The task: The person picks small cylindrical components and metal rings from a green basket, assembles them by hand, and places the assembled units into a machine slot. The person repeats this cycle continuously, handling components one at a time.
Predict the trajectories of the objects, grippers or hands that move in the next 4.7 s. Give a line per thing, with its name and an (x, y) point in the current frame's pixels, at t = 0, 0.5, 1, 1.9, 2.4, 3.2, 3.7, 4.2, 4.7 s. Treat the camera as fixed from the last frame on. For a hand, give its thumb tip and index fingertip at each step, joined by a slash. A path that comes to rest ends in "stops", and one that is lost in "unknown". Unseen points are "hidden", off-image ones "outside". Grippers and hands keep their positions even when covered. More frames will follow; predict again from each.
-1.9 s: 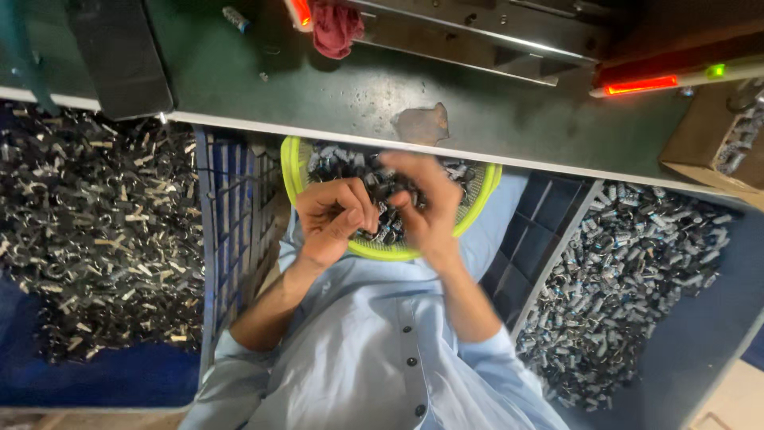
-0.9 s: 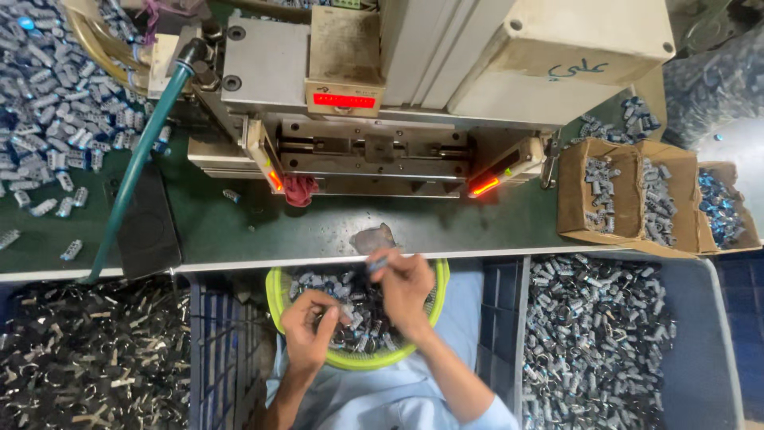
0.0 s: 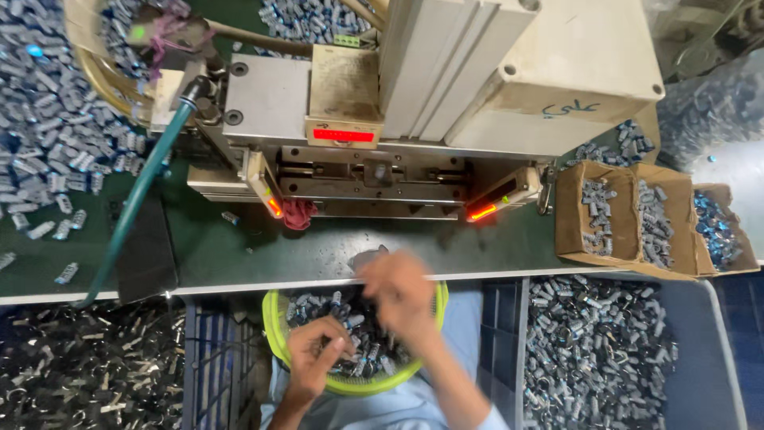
small grey and blue cylindrical component: hidden (365, 319) (360, 328) (383, 182) hidden hidden hidden hidden hidden
bunch of dark metal ring clips: (347, 355) (343, 341) (332, 339) (357, 348) (347, 345) (333, 340) (306, 389) hidden hidden
left hand: (341, 339)/(343, 346) (359, 335)/(354, 324) (350, 332)/(343, 330) (343, 344)/(352, 347) (339, 344)/(342, 354) (338, 339)/(334, 336) (293, 364)/(295, 364) (275, 343)/(274, 355) (283, 336)/(279, 338)
right hand: (371, 277)/(369, 273) (368, 322)/(361, 307) (363, 327)/(363, 317) (397, 190)/(399, 189) (363, 324)/(360, 300) (368, 327)/(378, 318) unknown

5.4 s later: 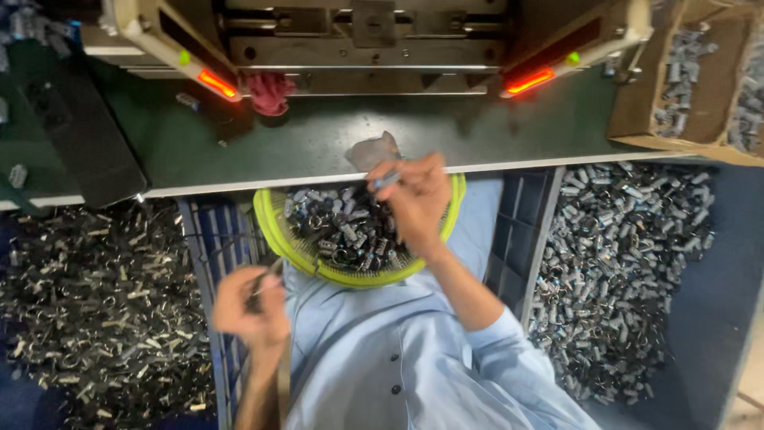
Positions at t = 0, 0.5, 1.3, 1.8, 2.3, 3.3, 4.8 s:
small grey and blue cylindrical component: (386, 180) (361, 221) (405, 41) hidden hidden hidden hidden
left hand: (266, 277)/(259, 272) (307, 259)/(289, 240) (332, 227)/(323, 210) (356, 238)/(351, 220) (369, 246)/(370, 237) (363, 254)/(369, 239) (362, 252)/(366, 238)
right hand: (383, 184)/(405, 167) (360, 234)/(354, 205) (416, 50)/(415, 44) (401, 45)/(388, 31) (523, 413)/outside (366, 151)/(389, 120) unknown

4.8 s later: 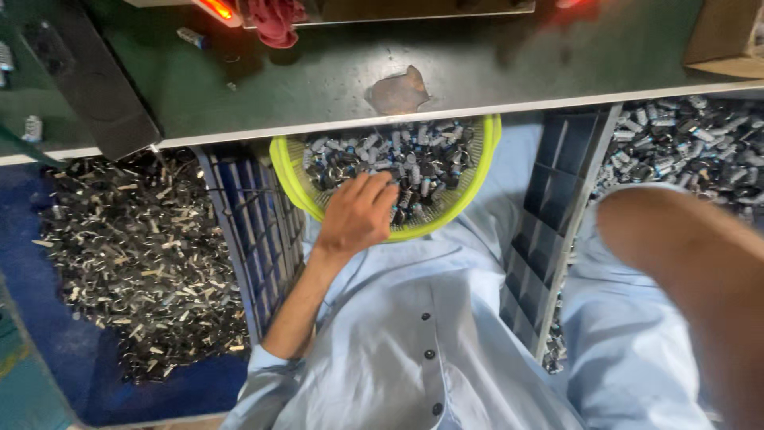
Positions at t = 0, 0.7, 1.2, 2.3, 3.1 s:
small grey and blue cylindrical component: hidden hidden hidden (414, 173) (425, 133)
dark metal ring clip: hidden hidden hidden (389, 179) (368, 176)
left hand: (387, 204)/(391, 189) (375, 177)/(374, 150) (378, 178)/(375, 158) (392, 186)/(384, 175) (356, 184)/(357, 172)

